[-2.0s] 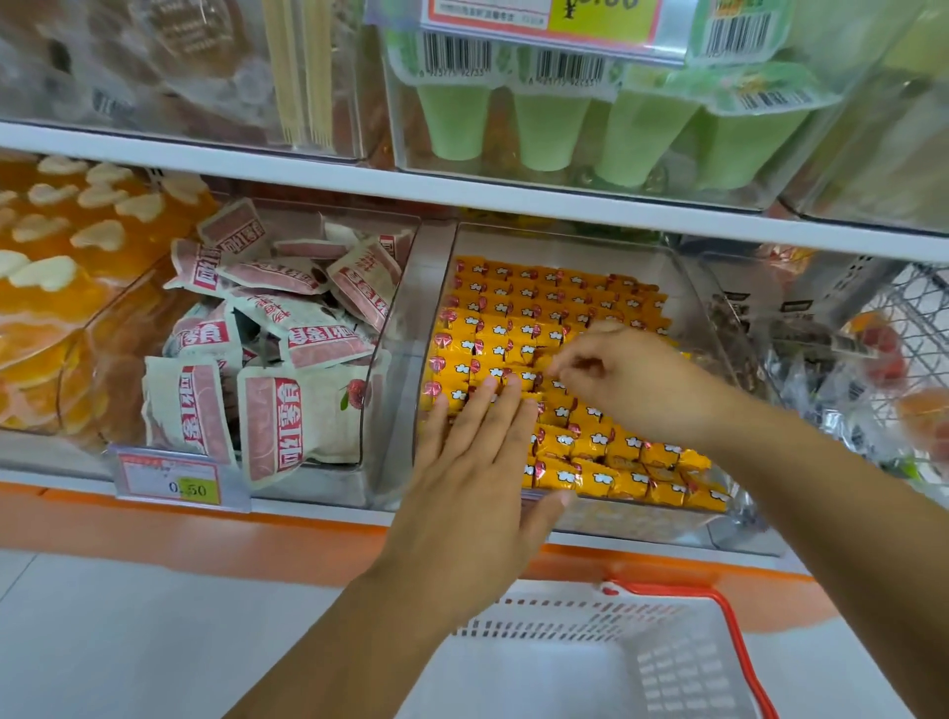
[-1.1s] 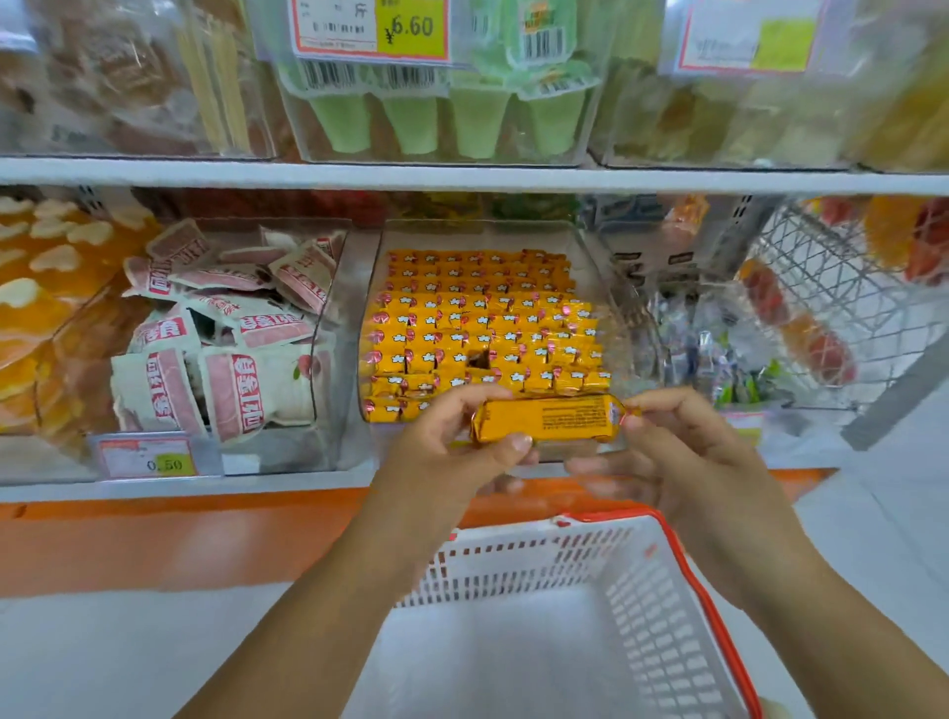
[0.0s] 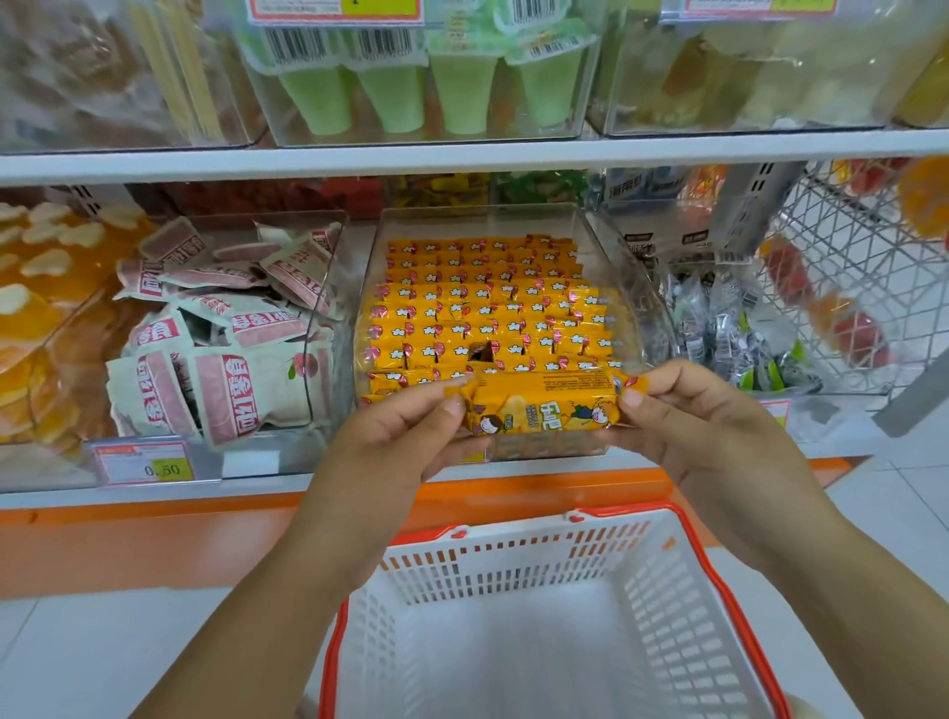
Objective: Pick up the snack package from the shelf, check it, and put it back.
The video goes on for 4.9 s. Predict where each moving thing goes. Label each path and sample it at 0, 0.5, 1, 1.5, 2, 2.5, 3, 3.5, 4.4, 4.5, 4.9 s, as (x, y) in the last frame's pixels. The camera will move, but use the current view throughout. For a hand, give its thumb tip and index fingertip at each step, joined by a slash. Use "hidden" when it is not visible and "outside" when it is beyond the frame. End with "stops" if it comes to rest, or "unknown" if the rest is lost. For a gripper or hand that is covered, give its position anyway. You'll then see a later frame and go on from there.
orange-yellow wrapped snack bar: (541, 403) (532, 402) (537, 404) (543, 401) (532, 407) (540, 406) (543, 412) (547, 319) hidden hidden hidden
orange-yellow wrapped snack bar: hidden hidden hidden hidden hidden hidden hidden hidden hidden (506, 346) (564, 372)
left hand: (457, 400)/(488, 386) (449, 393)/(459, 372) (462, 416)/(464, 388) (460, 428)/(476, 383) (446, 398)/(456, 394) (467, 417)/(468, 377) (465, 399)/(486, 395) (492, 374)/(471, 340) (502, 398)/(484, 360) (503, 399)/(483, 364) (515, 378)/(529, 334)
right hand: (639, 402)/(632, 403) (621, 409)/(605, 394) (615, 419)/(603, 394) (625, 405)/(599, 391) (615, 409)/(616, 412) (609, 418)/(602, 391) (595, 412)/(592, 390) (584, 318)/(597, 300) (501, 342)/(504, 338) (502, 333)/(508, 336) (634, 341)/(627, 343)

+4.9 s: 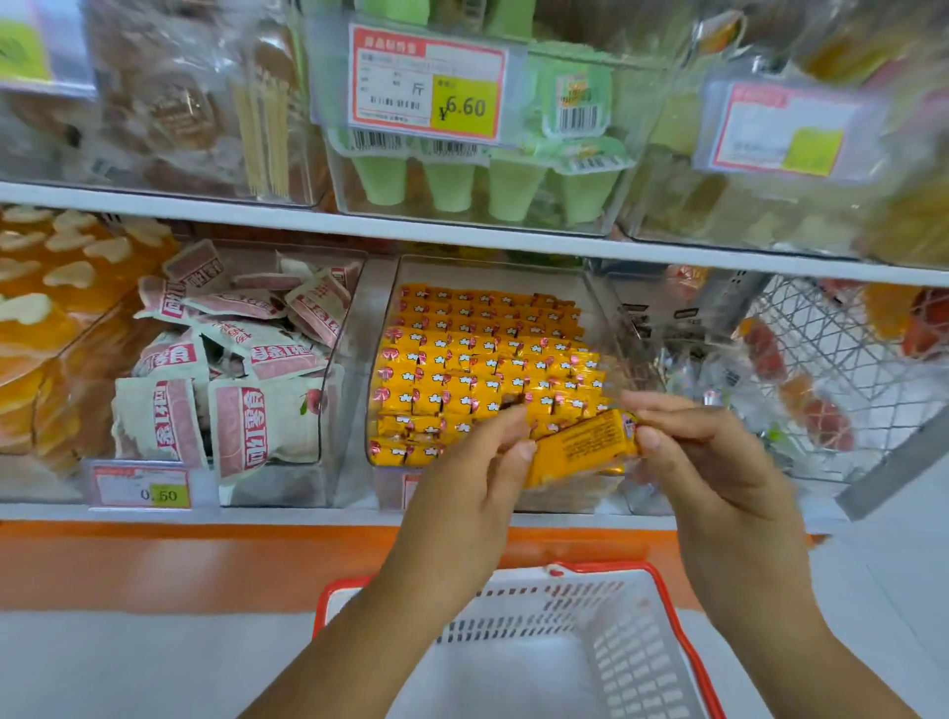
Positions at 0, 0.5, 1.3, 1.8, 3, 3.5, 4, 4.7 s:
orange-yellow wrapped snack bar: (578, 446) (555, 510) (543, 482) (551, 477) (554, 466) (548, 482) (554, 477) (558, 469)
left hand: (531, 445)/(544, 401) (522, 505)/(502, 476) (464, 471)/(489, 462) (469, 465)/(482, 458) (473, 478)/(487, 449) (469, 463)/(462, 450) (477, 480)/(487, 443) (489, 474)/(504, 427)
right hand: (646, 427)/(644, 433) (619, 514)/(620, 493) (615, 508)/(613, 496) (628, 490)/(639, 465) (620, 500)/(600, 468) (631, 499)/(625, 473) (624, 502)/(617, 470) (635, 477)/(623, 479)

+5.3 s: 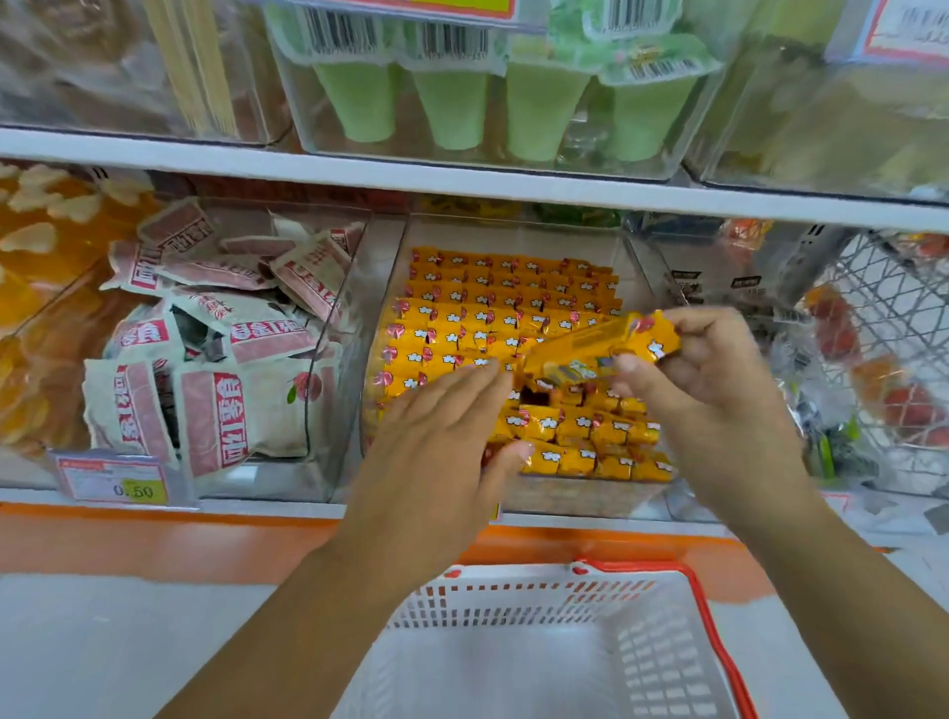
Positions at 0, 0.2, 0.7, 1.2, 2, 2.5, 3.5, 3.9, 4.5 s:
orange-yellow wrapped snack bar: (593, 351) (565, 360) (536, 386) hidden hidden hidden hidden hidden hidden
orange-yellow wrapped snack bar: hidden hidden hidden (575, 370) (650, 535) (589, 486) (589, 490) (585, 485) (590, 496)
left hand: (529, 435)/(512, 365) (528, 437)/(510, 369) (526, 426)/(501, 390) (567, 437)/(546, 399) (571, 516)/(575, 474) (491, 492)/(523, 441) (521, 496)/(520, 445) (490, 478)/(504, 450) (490, 479)/(490, 499)
right hand: (614, 360)/(643, 336) (575, 358)/(591, 326) (553, 374)/(534, 372) (587, 341)/(582, 345) (785, 598)/(735, 523) (696, 514)/(643, 461) (676, 546)/(654, 484) (695, 519)/(641, 474) (700, 522)/(717, 532)

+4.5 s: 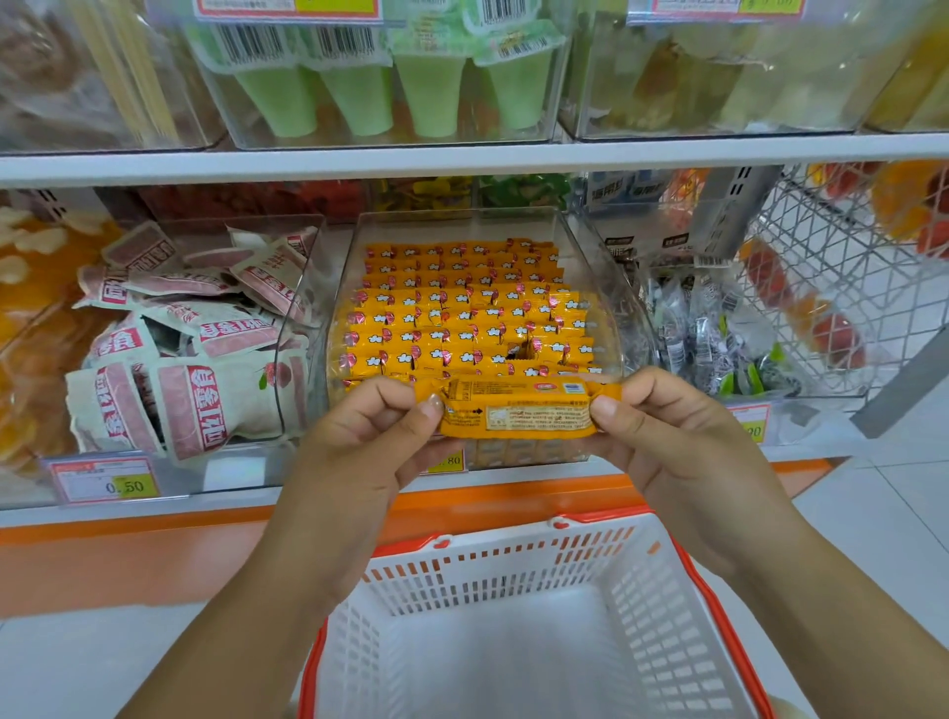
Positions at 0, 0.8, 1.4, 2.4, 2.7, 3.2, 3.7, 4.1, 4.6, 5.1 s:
orange-yellow wrapped snack bar: (517, 409) (516, 409) (526, 407) (517, 351) hidden hidden hidden hidden hidden hidden
orange-yellow wrapped snack bar: hidden hidden hidden hidden (545, 348) (567, 322) (545, 447) (521, 428) (519, 410) (522, 405)
left hand: (435, 411)/(435, 425) (433, 416)/(449, 378) (463, 412)/(479, 397) (521, 382)/(501, 350) (532, 384)/(520, 363) (548, 362)/(518, 305) (494, 467)/(490, 420) (441, 436)/(470, 395) (430, 401)/(469, 403) (442, 401)/(454, 380)
right hand: (605, 413)/(622, 421) (597, 421)/(574, 392) (596, 404)/(597, 402) (516, 341)/(503, 346) (539, 346)/(536, 328) (633, 310)/(634, 299) (608, 453)/(621, 429) (599, 427)/(600, 406) (611, 421)/(614, 422) (611, 415)/(601, 400)

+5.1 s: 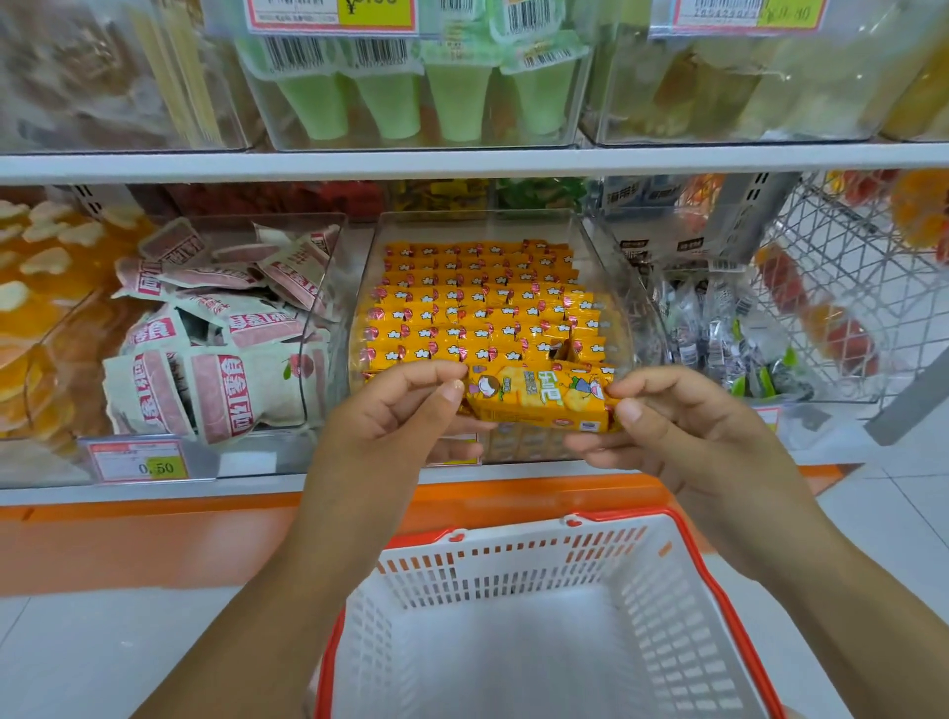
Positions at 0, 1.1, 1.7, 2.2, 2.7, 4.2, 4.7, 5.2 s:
orange-yellow wrapped snack bar: (538, 399) (542, 404) (542, 398) (539, 404) (570, 398) hidden hidden hidden
orange-yellow wrapped snack bar: hidden hidden hidden hidden hidden (597, 313) (560, 385) (558, 441)
left hand: (461, 393)/(473, 373) (460, 401)/(460, 417) (464, 397)/(475, 368) (454, 404)/(478, 389) (497, 374)/(516, 363) (583, 370)/(567, 329) (506, 393)/(499, 368) (472, 455)/(490, 412)
right hand: (624, 409)/(614, 395) (626, 416)/(602, 377) (631, 415)/(597, 369) (624, 410)/(591, 378) (603, 394)/(604, 360) (623, 282)/(624, 284) (640, 383)/(634, 382) (663, 455)/(639, 423)

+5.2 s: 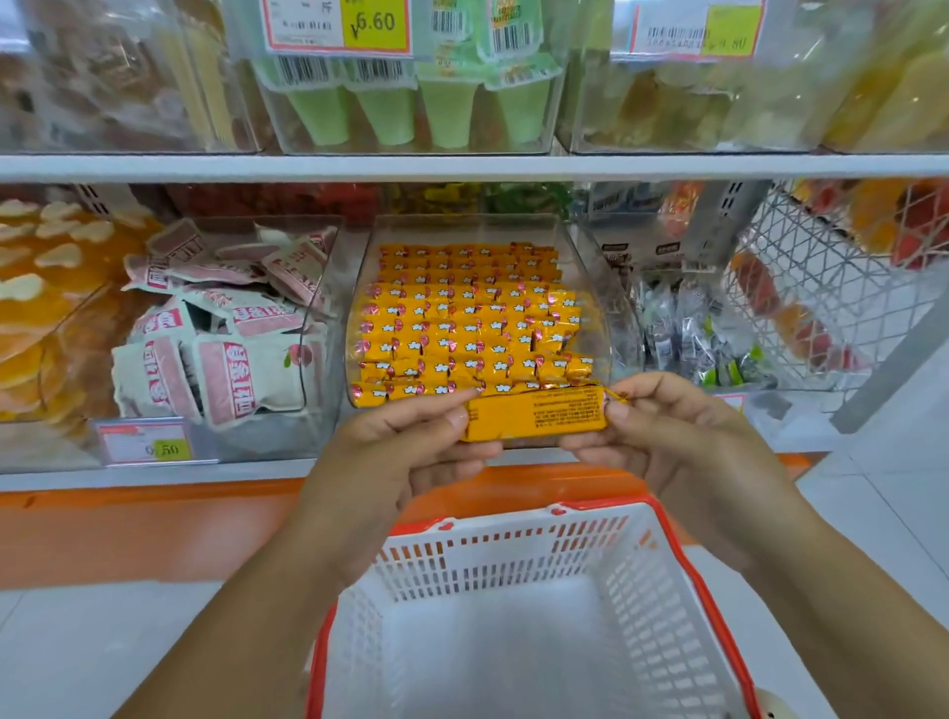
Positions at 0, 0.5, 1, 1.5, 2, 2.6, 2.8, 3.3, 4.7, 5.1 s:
orange-yellow wrapped snack bar: (535, 414) (532, 388) (533, 398) (538, 389) (543, 387) (535, 402) (538, 397) (536, 388) hidden hidden
left hand: (458, 426)/(476, 391) (460, 394)/(488, 384) (460, 388)/(464, 376) (470, 398)/(475, 374) (463, 403)/(474, 374) (464, 386)/(461, 369) (475, 388)/(483, 371) (469, 382)/(484, 379) (560, 347)/(553, 310) (564, 351)/(559, 319)
right hand: (625, 421)/(607, 398) (604, 403)/(597, 381) (602, 395)/(614, 390) (609, 404)/(592, 376) (619, 404)/(587, 374) (609, 394)/(613, 388) (608, 387)/(598, 383) (607, 393)/(598, 391) (559, 305)/(554, 298) (562, 295)/(567, 293)

